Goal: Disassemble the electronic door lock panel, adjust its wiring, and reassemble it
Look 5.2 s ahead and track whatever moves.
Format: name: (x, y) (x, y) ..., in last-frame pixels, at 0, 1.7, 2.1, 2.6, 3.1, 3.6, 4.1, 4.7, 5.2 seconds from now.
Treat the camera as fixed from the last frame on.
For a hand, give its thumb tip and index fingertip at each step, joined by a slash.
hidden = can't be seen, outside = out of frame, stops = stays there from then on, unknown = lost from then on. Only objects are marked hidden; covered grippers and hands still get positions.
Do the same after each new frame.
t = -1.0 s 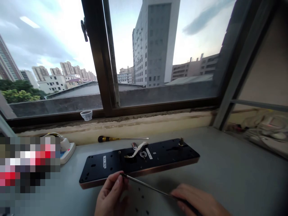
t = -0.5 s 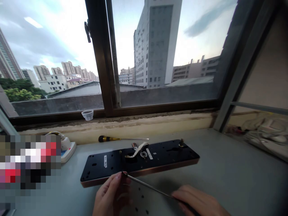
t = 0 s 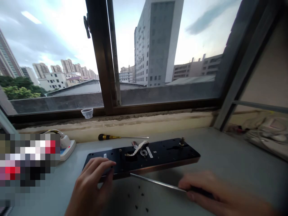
blue-handled screwdriver: hidden hidden (179, 165) (184, 161) (173, 152) (164, 142) stops
small black screw: hidden (123, 169) (127, 169) (128, 163) (125, 165) (121, 167) (124, 169) (123, 169) (123, 166)
left hand: (112, 173)/(116, 168) (117, 173)/(122, 168) (112, 177)/(123, 170) (113, 177)/(123, 169) (114, 174)/(121, 166) (114, 175)/(120, 171) (116, 173)/(119, 165) (115, 174)/(123, 165) (115, 175)/(118, 157)

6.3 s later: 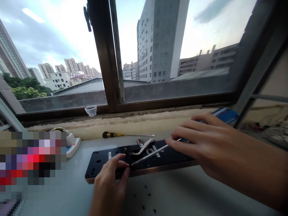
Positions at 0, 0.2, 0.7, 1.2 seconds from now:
left hand: (123, 168)/(123, 156) (123, 168)/(124, 160) (123, 167)/(127, 168) (119, 168)/(121, 163)
right hand: (188, 141)/(171, 148) (182, 137)/(168, 147) (193, 142)/(173, 148) (192, 146)/(174, 152)

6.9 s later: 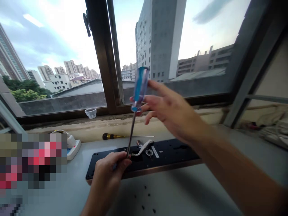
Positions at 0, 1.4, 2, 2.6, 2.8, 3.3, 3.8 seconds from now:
blue-handled screwdriver: (135, 110) (130, 120) (131, 124) (120, 126) (122, 125) (118, 125) (121, 120)
small black screw: hidden (125, 168) (124, 170) (123, 167) (123, 166) (119, 164) (121, 167)
left hand: (127, 160)/(130, 160) (110, 176)/(123, 170) (109, 177)/(124, 169) (107, 162)/(102, 154) (108, 167)/(102, 153) (108, 168)/(105, 156) (108, 167)/(104, 157)
right hand: (147, 98)/(140, 82) (125, 114)/(125, 108) (110, 114)/(119, 115) (121, 98)/(103, 97) (134, 83)/(108, 97) (103, 99)/(112, 97) (107, 81)/(109, 94)

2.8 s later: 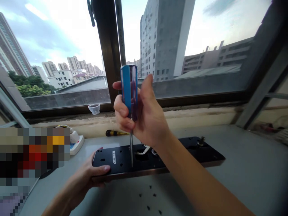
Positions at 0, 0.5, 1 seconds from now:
blue-handled screwdriver: (131, 121) (127, 121) (129, 115)
right hand: (145, 73)/(115, 89) (111, 90)/(120, 89) (115, 70)/(115, 87)

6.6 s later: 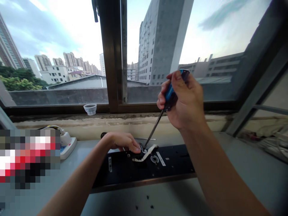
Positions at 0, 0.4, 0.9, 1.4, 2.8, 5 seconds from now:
blue-handled screwdriver: (165, 108) (157, 109) (151, 110) (151, 108) (190, 97) (249, 168)
right hand: (175, 70)/(173, 80) (171, 69)/(157, 80) (158, 71)/(146, 85) (163, 74)/(147, 81) (206, 52)/(208, 63) outside/(263, 143)

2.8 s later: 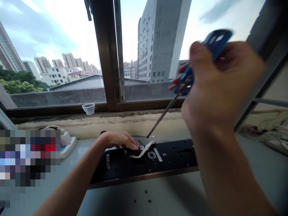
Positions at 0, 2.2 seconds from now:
blue-handled screwdriver: (180, 92) (241, 160)
right hand: (192, 47)/(195, 58) outside/(256, 136)

